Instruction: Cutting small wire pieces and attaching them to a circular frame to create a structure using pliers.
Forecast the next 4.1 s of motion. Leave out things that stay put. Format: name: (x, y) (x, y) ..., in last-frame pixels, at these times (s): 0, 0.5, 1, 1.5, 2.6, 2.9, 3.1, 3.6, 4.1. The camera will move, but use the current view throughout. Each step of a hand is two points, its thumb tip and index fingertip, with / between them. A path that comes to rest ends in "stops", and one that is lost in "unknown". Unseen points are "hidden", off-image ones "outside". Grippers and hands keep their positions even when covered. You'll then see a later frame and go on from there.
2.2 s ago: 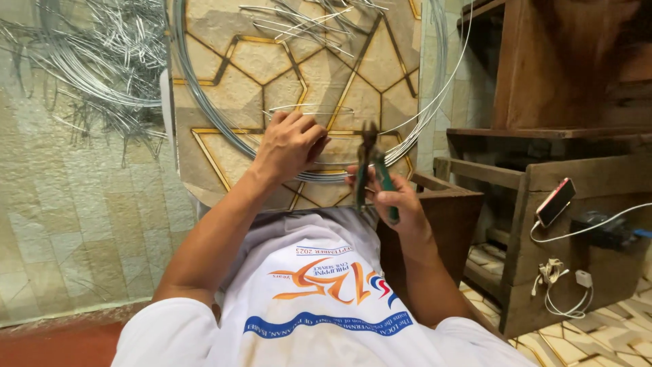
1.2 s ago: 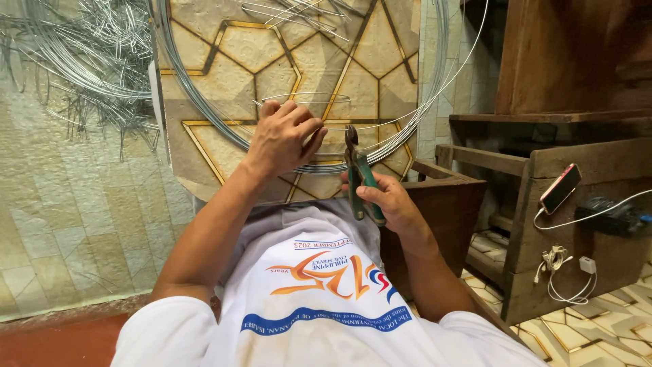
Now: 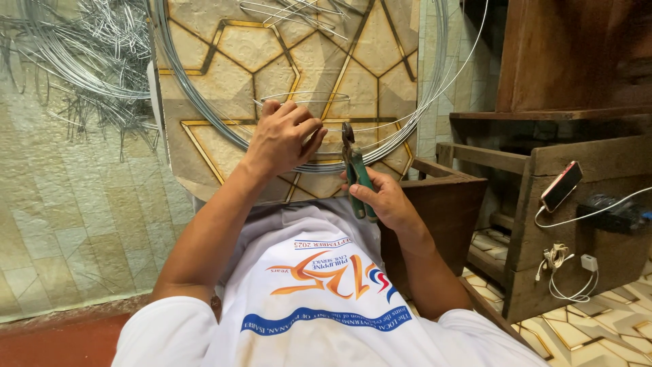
long loose strand of coiled wire: (461, 67) (463, 65) (459, 65) (461, 61) (464, 63) (463, 65) (468, 65) (465, 66) (467, 55)
right hand: (347, 185)/(349, 188) (352, 187)/(363, 157) (347, 195)/(355, 183) (345, 187)/(354, 190) (347, 184)/(356, 189) (346, 185)/(354, 188) (348, 185)/(357, 187) (344, 187)/(356, 189) (354, 176)/(355, 183)

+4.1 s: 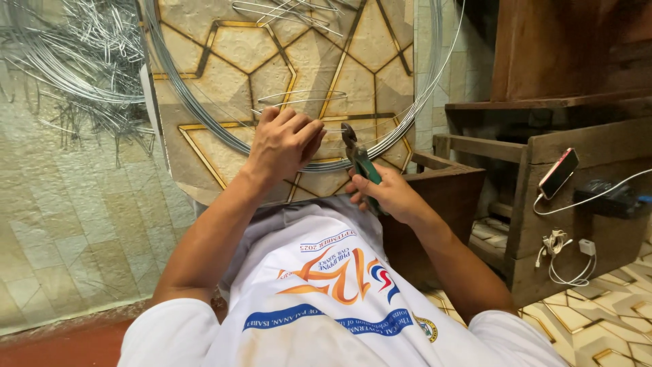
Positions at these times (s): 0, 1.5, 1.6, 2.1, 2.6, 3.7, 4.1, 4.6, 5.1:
long loose strand of coiled wire: (448, 61) (448, 61) (448, 61) (448, 61) (448, 61) (467, 6) (471, 8) (482, 13) (497, 17)
small bunch of short wire pieces: (304, 96) (329, 84) (311, 80) (271, 80) (269, 64) (291, 77) (290, 74) (282, 79) (278, 76)
left hand: (320, 130)/(320, 128) (337, 90)/(337, 89) (341, 80)/(339, 68) (260, 51)/(258, 49) (253, 45)/(248, 43) (280, 59)/(280, 50) (271, 55)/(274, 46) (275, 65)/(280, 54) (272, 66)/(277, 55)
right hand: (353, 176)/(354, 182) (346, 189)/(354, 153) (347, 189)/(356, 152) (381, 159)/(418, 134) (327, 98)/(340, 71) (320, 93)/(328, 91) (321, 90)/(326, 89) (323, 91)/(328, 91) (327, 91)/(332, 91)

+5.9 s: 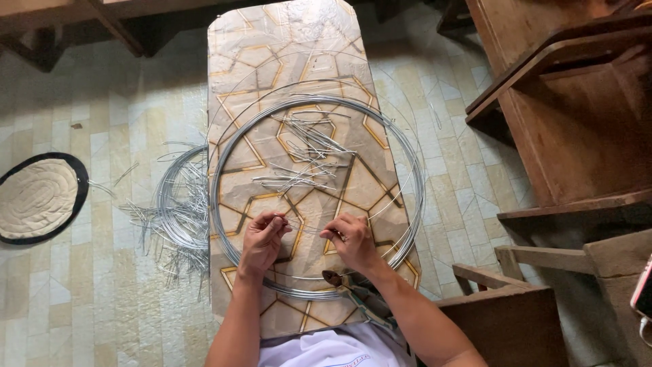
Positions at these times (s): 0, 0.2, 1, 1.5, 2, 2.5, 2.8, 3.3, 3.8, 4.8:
long loose strand of coiled wire: (418, 166) (414, 167) (399, 168) (356, 175) (326, 185) (279, 213) stops
left hand: (278, 219)/(281, 214) (276, 218)/(278, 213) (277, 218)/(284, 209) (284, 220)/(289, 214) (283, 217)/(287, 211) (280, 217)/(283, 207) (289, 227)/(291, 215) (292, 233)/(294, 219) (289, 230)/(291, 227) (275, 223)/(281, 215)
right hand: (320, 234)/(324, 233) (318, 236)/(324, 235) (316, 237)/(320, 235) (315, 235)/(319, 235) (311, 237)/(313, 233) (305, 238)/(309, 218) (300, 241)/(301, 226) (292, 245)/(291, 235) (292, 242)/(291, 237) (301, 253)/(311, 218)

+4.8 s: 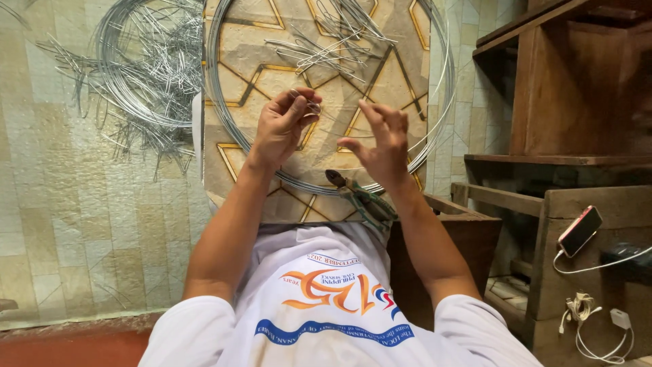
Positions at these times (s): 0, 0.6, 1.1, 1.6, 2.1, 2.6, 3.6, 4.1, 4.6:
long loose strand of coiled wire: (446, 66) (436, 82) (442, 80) (429, 72) (431, 74) (438, 71) (437, 73) (438, 73) (445, 71)
small bunch of short wire pieces: (311, 105) (313, 117) (316, 122) (318, 128) (319, 125) (312, 114) (312, 117) (314, 116) (315, 111)
left hand: (304, 100)/(311, 92) (304, 109)/(309, 103) (313, 113)/(316, 112) (313, 114)/(317, 113) (311, 112)/(316, 111) (304, 106)/(310, 105) (305, 106)/(311, 107) (303, 105)/(309, 103) (302, 107)/(309, 100)
right hand: (338, 140)/(362, 101) (354, 153)/(352, 142) (352, 138)/(352, 137) (335, 138)/(332, 135) (340, 132)/(330, 126) (352, 133)/(348, 125) (356, 131)/(347, 127) (351, 132)/(343, 124) (368, 127)/(367, 122)

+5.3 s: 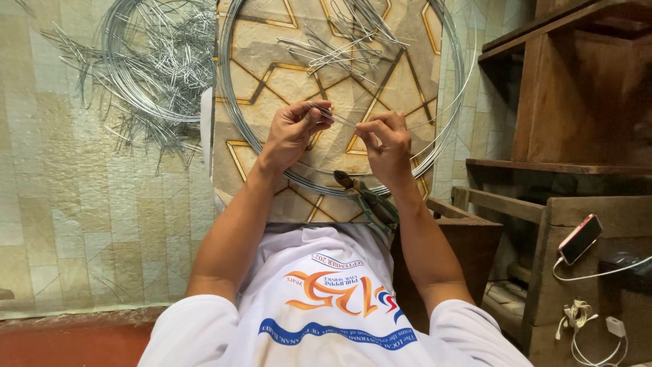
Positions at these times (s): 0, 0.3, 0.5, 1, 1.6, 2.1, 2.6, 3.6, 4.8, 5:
long loose strand of coiled wire: (472, 71) (469, 72) (469, 72) (469, 69) (469, 70) (471, 73) (465, 78) (460, 78) (471, 88) (478, 85)
small bunch of short wire pieces: (332, 116) (330, 117) (330, 117) (330, 116) (330, 117) (329, 116) (334, 118) (322, 121) (335, 132) (332, 136)
left hand: (318, 111)/(326, 104) (319, 111)/(326, 104) (319, 112)/(328, 105) (320, 111)/(328, 106) (319, 111)/(327, 106) (315, 108)/(321, 105) (311, 105)/(317, 104) (340, 129)/(337, 121) (345, 133)/(350, 133) (349, 140)/(353, 135)
right hand: (359, 128)/(358, 130) (356, 129)/(356, 129) (355, 130)/(355, 130) (354, 130)/(354, 130) (353, 131)/(353, 131) (356, 131)/(355, 127) (367, 134)/(365, 126) (343, 135)/(343, 126) (356, 134)/(351, 132) (357, 135)/(353, 135)

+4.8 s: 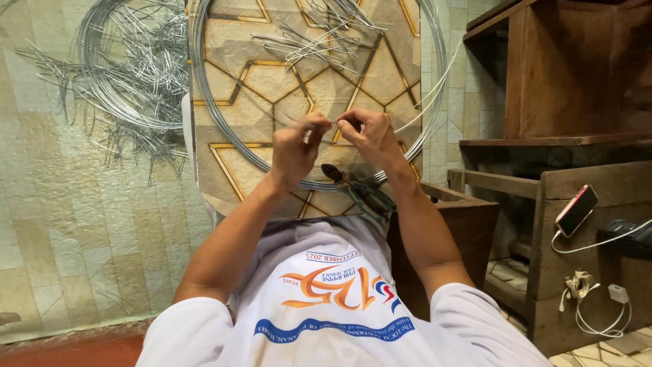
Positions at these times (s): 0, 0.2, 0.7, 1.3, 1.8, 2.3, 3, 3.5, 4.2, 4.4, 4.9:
long loose strand of coiled wire: (450, 66) (457, 63) (455, 66) (455, 75) (445, 68) (444, 69) (443, 69) (436, 66) (432, 70) (431, 67) (440, 61)
small bunch of short wire pieces: (318, 124) (315, 129) (326, 100) (350, 109) (373, 118) (373, 118) (373, 118) (373, 118) hidden hidden hidden
single short wire piece: hidden hidden (320, 114) (316, 121) (340, 130) (332, 138) (343, 138) (342, 139) hidden hidden hidden
left hand: (328, 124)/(333, 124) (332, 131)/(335, 125) (296, 103)/(301, 98) (347, 131)/(353, 129) (353, 143)/(357, 139) (358, 146)/(359, 145) (355, 137)/(353, 142) (350, 142)/(347, 140) (395, 110)/(397, 101) (408, 119)/(399, 118) (414, 108)/(409, 104)
right hand: (339, 125)/(335, 123) (340, 126)/(337, 125) (350, 128)/(348, 129) (351, 131)/(353, 116) (327, 142)/(390, 127) (334, 142)/(373, 127) (348, 135)/(371, 126) (347, 136)/(358, 131) (360, 135)/(360, 132) (356, 133)/(356, 130) (344, 140)/(347, 134)

